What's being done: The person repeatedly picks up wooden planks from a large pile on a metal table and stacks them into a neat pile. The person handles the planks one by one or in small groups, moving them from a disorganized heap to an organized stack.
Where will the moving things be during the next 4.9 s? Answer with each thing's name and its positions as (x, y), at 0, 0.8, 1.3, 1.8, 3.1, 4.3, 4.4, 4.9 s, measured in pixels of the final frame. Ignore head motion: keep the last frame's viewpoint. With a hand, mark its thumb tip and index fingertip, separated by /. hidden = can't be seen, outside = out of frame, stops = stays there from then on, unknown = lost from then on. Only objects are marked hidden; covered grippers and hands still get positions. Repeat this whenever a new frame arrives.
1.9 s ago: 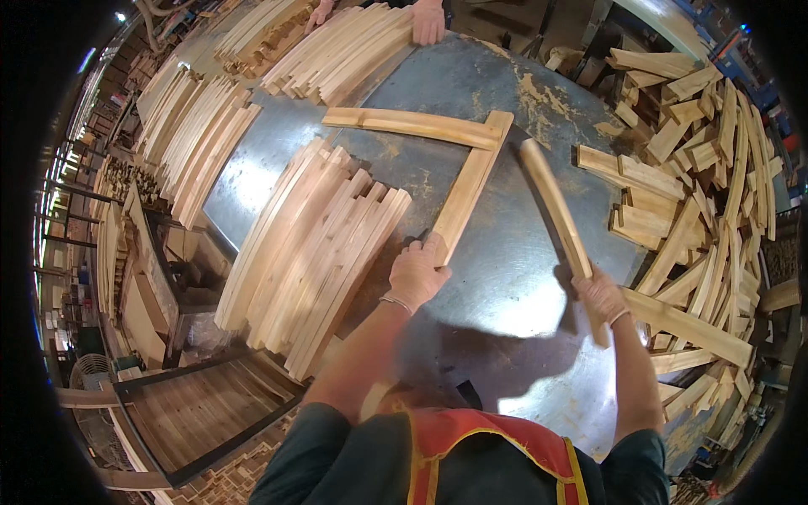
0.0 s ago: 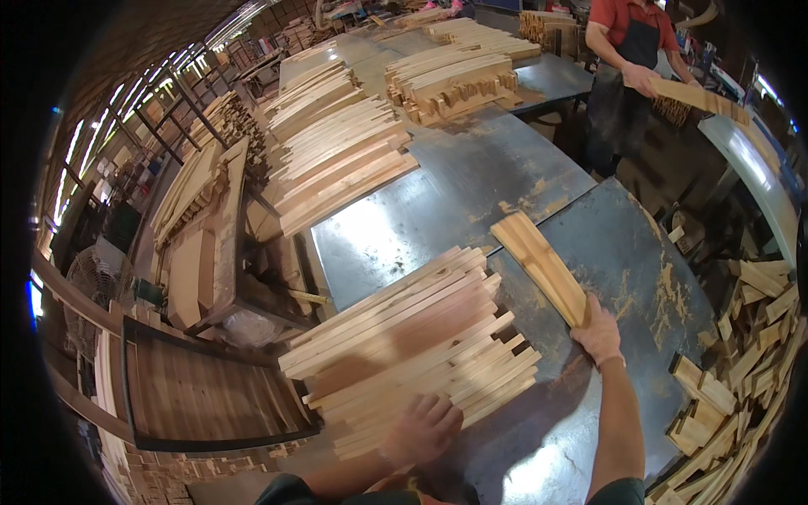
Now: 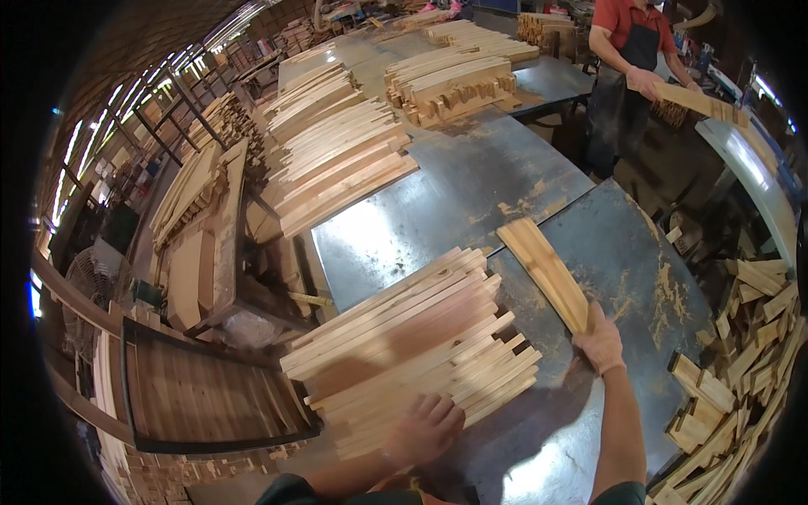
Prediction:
tan wooden plank: hidden outside outside outside (494, 452) hidden hidden hidden
tan wooden plank: hidden hidden hidden hidden hidden (529, 466) (490, 454) hidden
left hand: (458, 434)/(461, 422) (454, 430)/(477, 405) outside/(558, 491) outside/(523, 501) outside/(550, 489) (460, 492)/(473, 469) (446, 484)/(458, 467) (335, 362)/(326, 322)
right hand: (579, 351)/(598, 318) (532, 492)/(544, 473) outside/(600, 500) (640, 498)/(668, 472) (635, 471)/(657, 452) (558, 445)/(564, 439) (511, 437)/(524, 436) (570, 495)/(578, 482)

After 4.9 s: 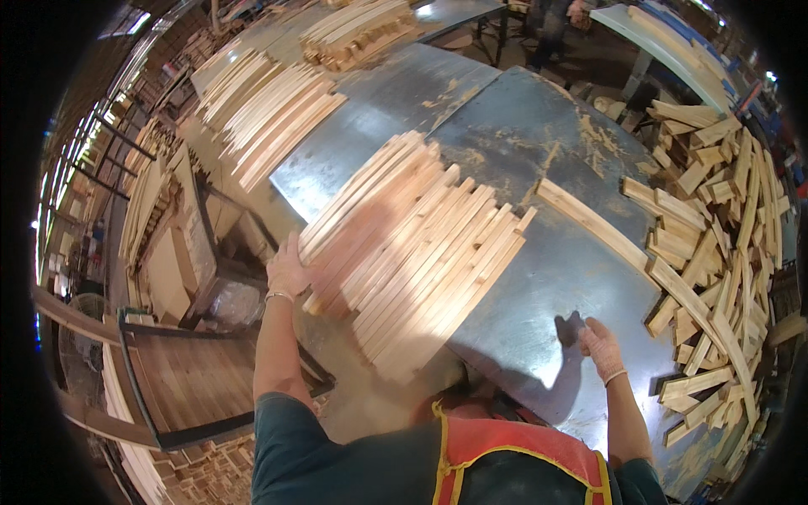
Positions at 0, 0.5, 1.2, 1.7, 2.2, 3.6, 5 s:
curved wooden plank: (593, 227) (593, 227) (593, 227) (593, 227) (578, 268) hidden hidden
curved wooden plank: (688, 303) (700, 311) (599, 310) hidden hidden hidden hidden
tan wooden plank: hidden hidden (647, 342) (647, 342) (647, 342) (646, 360) hidden
left hand: (316, 270)/(298, 237) (361, 317)/(333, 277) (499, 341)/(489, 300) (471, 326)/(479, 303) (476, 322)/(482, 301) (549, 377)/(551, 354) (475, 351)/(479, 314)
right hand: (580, 331)/(582, 322) (668, 309)/(688, 287) (599, 284)/(596, 273) (576, 254)/(580, 244) (590, 283)/(586, 285) (694, 372)/(696, 378) (703, 333)/(721, 325)

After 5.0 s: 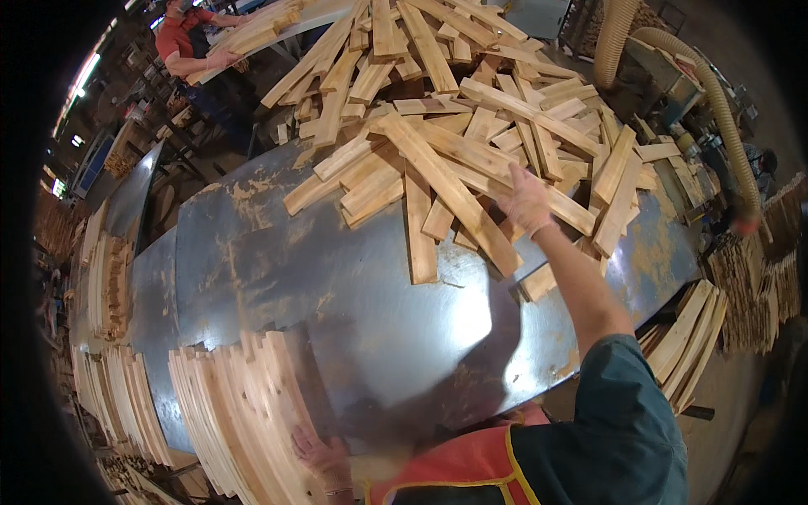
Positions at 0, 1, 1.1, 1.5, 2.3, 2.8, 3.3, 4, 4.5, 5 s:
pale wooden plank: (505, 170) (330, 365) (318, 380) (296, 405) hidden hidden hidden hidden hidden hidden
whitish wooden plank: hidden (451, 289) (451, 289) (447, 282) (438, 276) (373, 378) hidden hidden hidden hidden
tan wooden plank: hidden (415, 264) (415, 264) (415, 264) (408, 264) (347, 386) hidden hidden hidden hidden
flat wooden plank: hidden (461, 165) (461, 165) (461, 165) (461, 165) (461, 165) (461, 165) (414, 300) (338, 367) hidden
flat wooden plank: hidden hidden hidden (409, 194) (409, 194) (409, 194) (409, 194) (409, 194) (400, 210) (331, 406)
left hand: (334, 440)/(301, 424) (362, 395)/(343, 373) (343, 405)/(324, 388) (327, 410)/(297, 391) (424, 338)/(411, 327) (401, 452)/(390, 441) (396, 452)/(358, 432) (401, 388)/(399, 377) (375, 447)/(367, 436) (370, 467)/(352, 449)
right hand: (491, 201)/(505, 167) (375, 424)/(366, 387) (383, 418)/(376, 390) (450, 311)/(463, 271) (436, 303)/(447, 264) (380, 412)/(387, 375) (390, 300)/(393, 285) (424, 303)/(429, 294) (388, 262)/(400, 247) (373, 459)/(368, 455)

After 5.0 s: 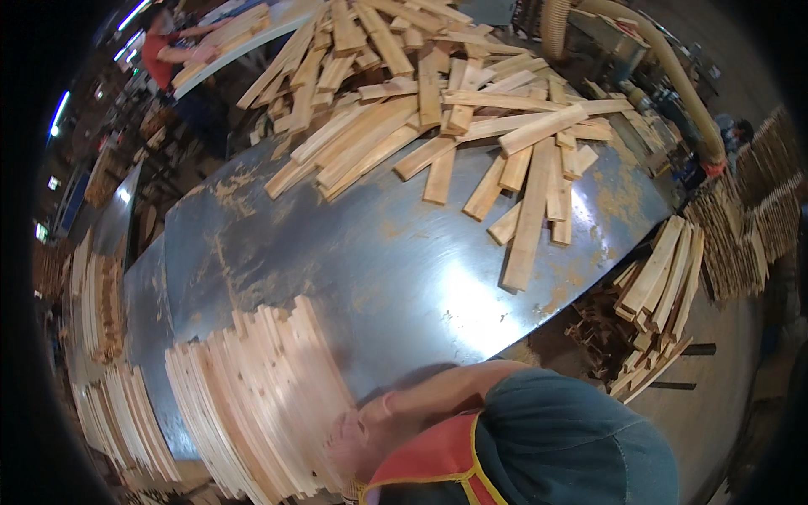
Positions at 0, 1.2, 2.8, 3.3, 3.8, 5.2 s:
long wooden plank: (530, 215) (530, 215) (342, 318) hidden hidden hidden
pale wooden plank: (543, 129) (543, 129) (535, 134) (451, 281) (377, 362) hidden
bundle of wooden planks: hidden hidden hidden hidden (355, 390) (359, 355)
left hand: (372, 437)/(351, 420) (456, 356)/(439, 327) (367, 411)/(328, 402) (360, 418)/(327, 417) (357, 468)/(363, 459) (336, 383)/(303, 360)
right hand: (374, 430)/(369, 428) (519, 188)/(518, 190) (534, 125)/(531, 125) (447, 260)/(440, 251) (375, 332)/(374, 324) (395, 351)/(379, 312)

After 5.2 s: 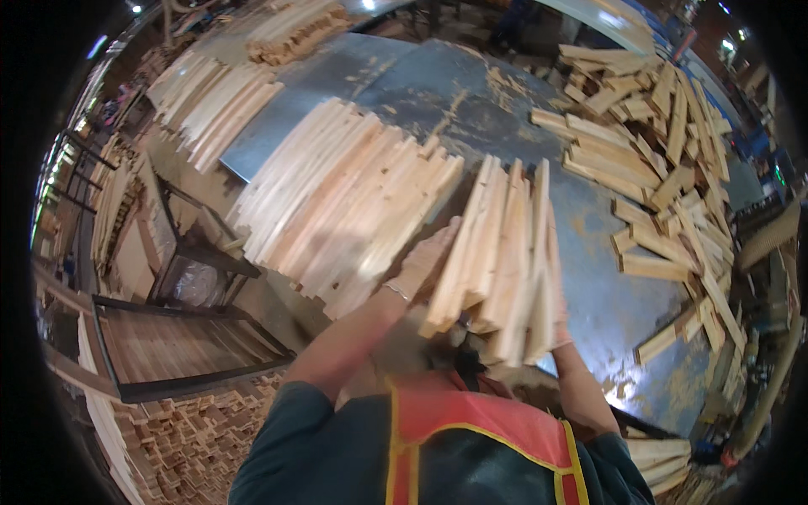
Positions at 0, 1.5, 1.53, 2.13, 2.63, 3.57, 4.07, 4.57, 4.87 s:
bundle of wooden planks: (499, 259) (469, 259) (469, 259) (471, 257) (474, 254) (454, 242) hidden hidden hidden
curved wooden plank: hidden hidden hidden hidden hidden hidden (705, 283) (682, 267) (551, 281)
left hand: (450, 256)/(452, 217) (444, 235)/(433, 231) (439, 227)/(429, 226) (449, 306)/(440, 280) (456, 248)/(444, 242) (302, 228)/(293, 204) (452, 301)/(449, 268) (454, 286)/(457, 270) (458, 297)/(455, 268)
right hand: (519, 286)/(533, 255) (516, 225)/(517, 220) (509, 243)/(513, 239) (492, 202)/(508, 171) (517, 273)/(515, 269) (441, 295)/(473, 275) (590, 271)/(593, 273) (653, 283)/(648, 278) (506, 341)/(509, 333)

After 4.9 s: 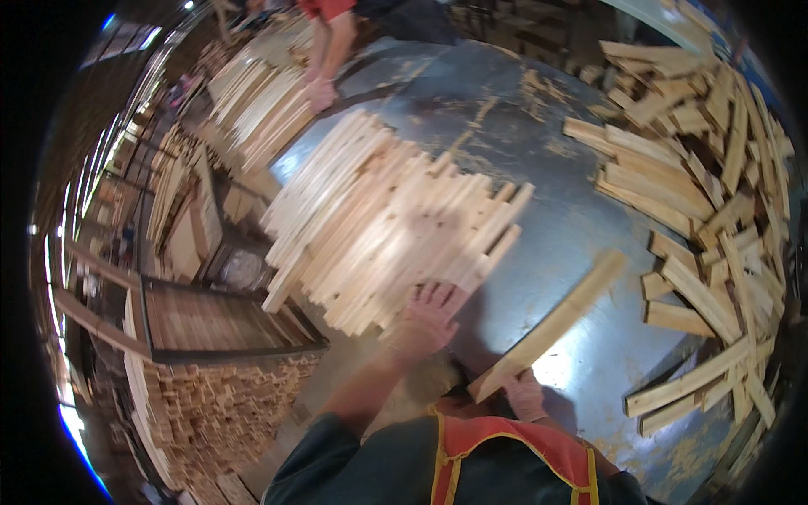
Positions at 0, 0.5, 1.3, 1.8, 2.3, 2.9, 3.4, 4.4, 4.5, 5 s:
curved wooden plank: (549, 326) (426, 301) (444, 251) (410, 198) hidden hidden hidden hidden hidden hidden
flat wooden plank: hidden hidden hidden (715, 332) (713, 335) (596, 256) (463, 236) hidden hidden hidden
curved wooden plank: hidden hidden hidden hidden hidden (662, 321) (515, 257) (520, 203) (532, 213) (415, 291)
left hand: (455, 322)/(456, 292) (457, 347)/(456, 317) (458, 332)/(471, 314) (383, 274)/(390, 249) (446, 306)/(465, 277) (537, 314)/(549, 263) (464, 296)/(471, 270) (392, 269)/(392, 243) (396, 268)/(394, 241) (424, 299)/(428, 273)
right hand: (501, 374)/(511, 365) (483, 342)/(487, 328) (451, 281)/(462, 301) (400, 233)/(410, 236) (683, 334)/(686, 362) (647, 336)/(674, 336) (489, 280)/(494, 271) (554, 265)/(565, 249) (551, 281)/(564, 270) (506, 298)/(505, 261)

